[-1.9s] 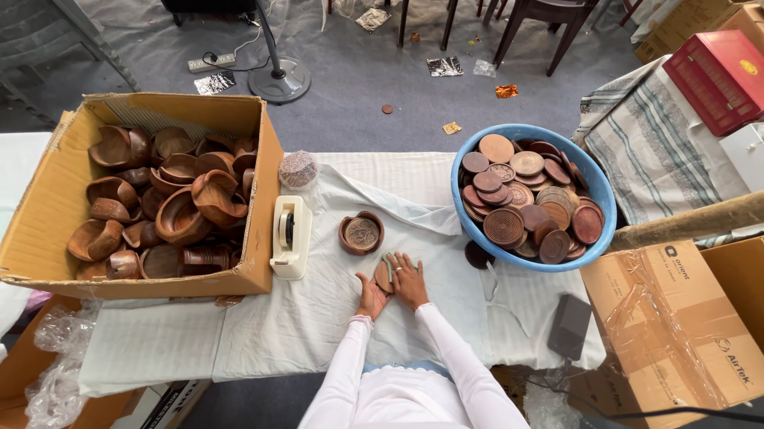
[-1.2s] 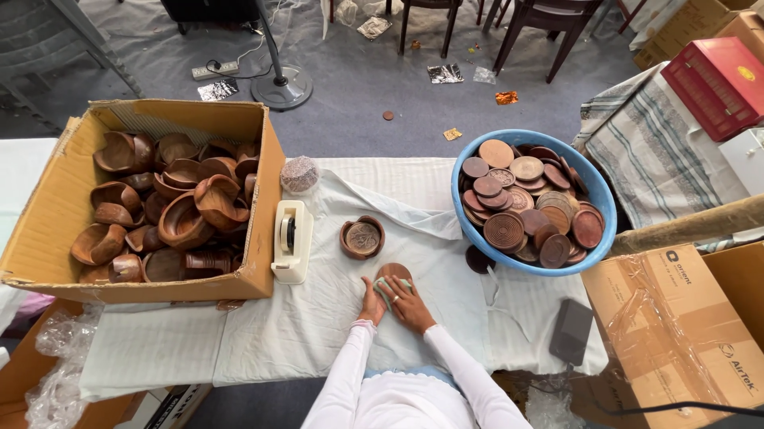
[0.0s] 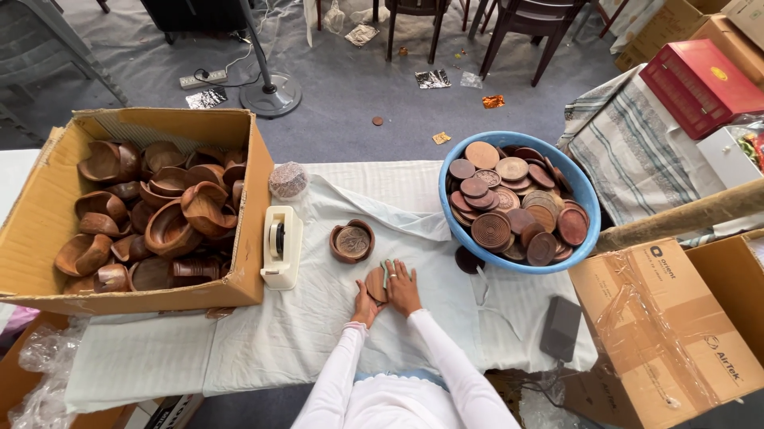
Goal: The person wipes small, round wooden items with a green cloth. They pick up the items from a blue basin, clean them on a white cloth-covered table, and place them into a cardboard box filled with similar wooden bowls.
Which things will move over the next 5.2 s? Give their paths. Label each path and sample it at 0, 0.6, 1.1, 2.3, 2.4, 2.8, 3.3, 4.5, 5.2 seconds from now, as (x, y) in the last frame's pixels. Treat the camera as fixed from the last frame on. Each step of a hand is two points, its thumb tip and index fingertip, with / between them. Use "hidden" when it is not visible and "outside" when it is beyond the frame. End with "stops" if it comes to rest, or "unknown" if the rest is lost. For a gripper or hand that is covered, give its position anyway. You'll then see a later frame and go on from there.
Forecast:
green cloth: (386, 275) (386, 283) (379, 290) (378, 272) (374, 275) (393, 286) (372, 283) (392, 282) (409, 256)
brown wood-grain coaster: (378, 284) (381, 284) (384, 282) (376, 286) (375, 288) (382, 286) (387, 281) (393, 253) (390, 264)
left hand: (355, 277)/(375, 274) (352, 277)/(377, 274) (350, 278)/(376, 273) (350, 277)/(374, 271) (350, 276)/(375, 271) (350, 279)/(378, 275) (349, 278)/(366, 275) (389, 256)/(387, 246) (389, 262)/(387, 255)
right hand: (387, 280)/(386, 260) (389, 299)/(380, 278) (382, 301)/(373, 281) (378, 278)/(377, 258) (374, 281)/(372, 260) (392, 299)/(384, 277) (369, 299)/(360, 279) (410, 260)/(399, 255) (407, 252)/(401, 244)

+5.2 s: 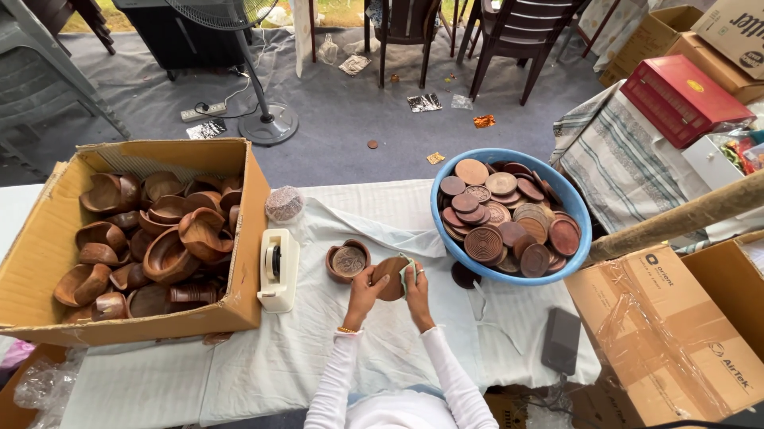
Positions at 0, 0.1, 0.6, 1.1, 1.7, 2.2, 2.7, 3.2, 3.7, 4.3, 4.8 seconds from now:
green cloth: (408, 269) (404, 278) (404, 272) (407, 266) (391, 278) (363, 272) (365, 284) (412, 302) (413, 300) (404, 296) (414, 307)
brown wood-grain coaster: (390, 278) (389, 282) (387, 284) (389, 275) (360, 279) (364, 282) (369, 285) (348, 276) (348, 260) stops
left hand: (388, 276)/(386, 269) (389, 272)/(385, 271) (379, 274)/(380, 271) (376, 268)/(380, 267) (333, 266)/(370, 256) (351, 267)/(379, 257) (350, 269)/(377, 261) (344, 268)/(337, 263) (353, 262)/(356, 263) (398, 291)/(396, 289) (398, 317)/(411, 287)
right hand: (406, 266)/(400, 258) (406, 267)/(399, 261) (401, 269)/(400, 261) (405, 263)/(403, 254) (386, 284)/(386, 264) (370, 281)/(360, 267) (370, 297)/(361, 281) (417, 296)/(417, 292) (417, 295)/(416, 291) (409, 291)/(409, 284) (491, 210)/(490, 203)

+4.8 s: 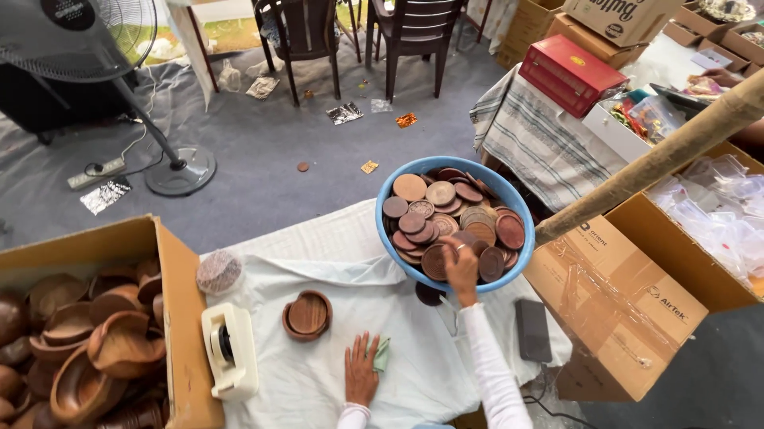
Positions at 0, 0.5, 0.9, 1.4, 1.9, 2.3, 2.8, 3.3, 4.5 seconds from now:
green cloth: (382, 354) (377, 342) (378, 344) (372, 351) (366, 359) (371, 361) (406, 354) (351, 379) (344, 383)
carved coaster with tan back: (409, 187) (409, 187) (412, 183) (428, 189) (379, 321) (357, 353) (354, 351) (359, 361) (360, 360)
left hand: (367, 367)/(376, 333) (364, 356)/(372, 322) (371, 335)/(373, 318) (360, 364)/(369, 331) (359, 375)/(361, 354) (371, 376)/(362, 354) (367, 362)/(354, 340) (337, 364)/(348, 358) (314, 371)/(345, 356)
right hand: (445, 245)/(443, 237) (411, 187)/(413, 172) (395, 188)/(418, 177) (433, 187)/(437, 184) (393, 318)/(393, 314) (375, 369)/(376, 344) (406, 361)/(410, 339) (349, 398)/(340, 376) (349, 398)/(338, 385)

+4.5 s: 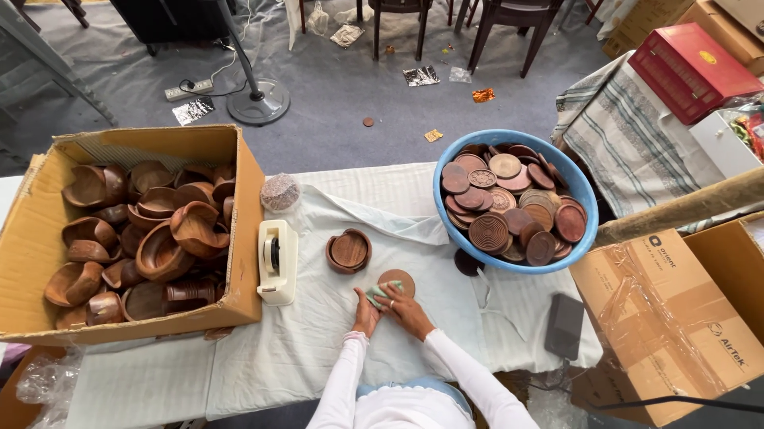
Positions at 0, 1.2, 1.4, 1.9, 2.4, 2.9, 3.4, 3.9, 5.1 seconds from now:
green cloth: (380, 296) (392, 286) (401, 271) (388, 277) (400, 273) (394, 287) (377, 294) (385, 277) (392, 269)
left hand: (354, 285)/(382, 281) (348, 286)/(381, 282) (348, 286)/(380, 282) (345, 287)/(378, 280) stops
right hand: (383, 308)/(374, 296) (393, 299)/(381, 280) (395, 283)/(390, 262) (385, 287)/(376, 269) (396, 284)/(389, 265) (397, 300)/(383, 286) (380, 310)/(364, 296) (383, 287)/(372, 270) (385, 279)/(380, 262)

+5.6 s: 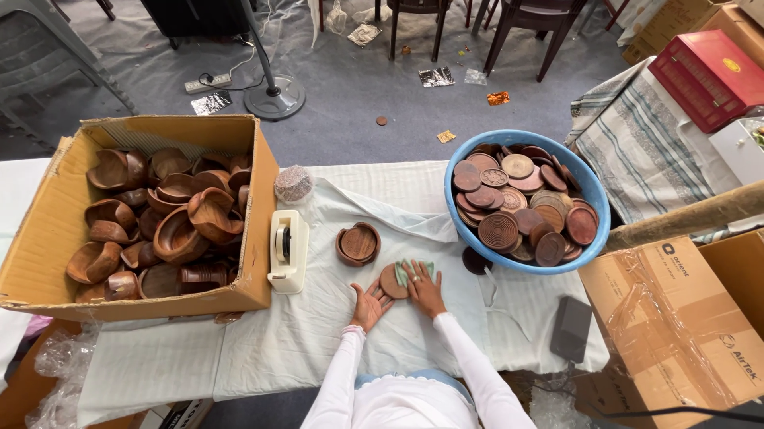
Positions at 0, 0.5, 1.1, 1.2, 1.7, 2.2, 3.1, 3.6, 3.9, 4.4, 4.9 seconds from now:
green cloth: (412, 273) (405, 273) (389, 279) (389, 287) (408, 270) (389, 269) (388, 277) (394, 273) (393, 278) (392, 275) (397, 268)
left hand: (350, 280)/(383, 275) (351, 281)/(384, 275) (351, 282)/(382, 275) (354, 280)/(383, 274) (395, 284)/(388, 274) (395, 295)/(391, 286) (394, 294)/(387, 286) (397, 295)/(394, 287) (394, 294)/(392, 289) (395, 285)/(393, 286) (395, 287)/(393, 282)
right hand: (408, 281)/(403, 262) (401, 281)/(395, 263) (388, 290)/(377, 273) (390, 299)/(378, 285) (415, 275)/(411, 258) (392, 270)/(390, 259) (393, 277)/(385, 269) (403, 271)/(395, 268) (390, 282)/(385, 276) (389, 279)/(388, 271) (408, 268)/(400, 263)

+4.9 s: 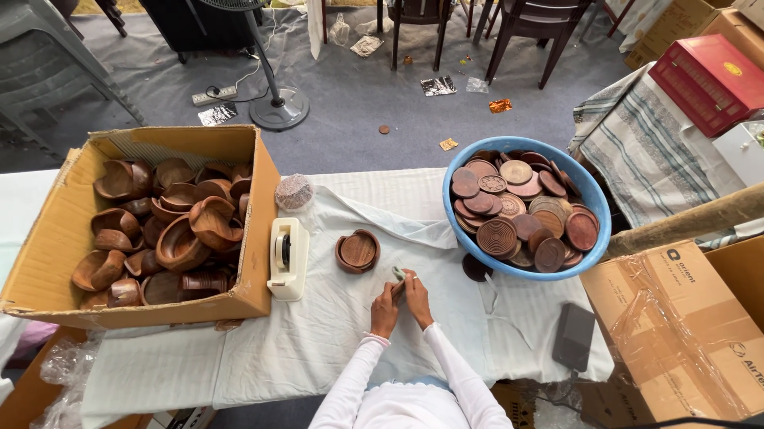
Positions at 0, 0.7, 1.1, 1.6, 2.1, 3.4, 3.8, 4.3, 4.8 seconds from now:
right hand: (409, 274)/(402, 269) (391, 283)/(385, 275) (399, 278)/(396, 277) (387, 283)/(382, 275) (387, 290)/(381, 278) (383, 290)/(381, 276) (402, 278)/(397, 272) (402, 277)/(398, 272) (394, 277)/(387, 272)

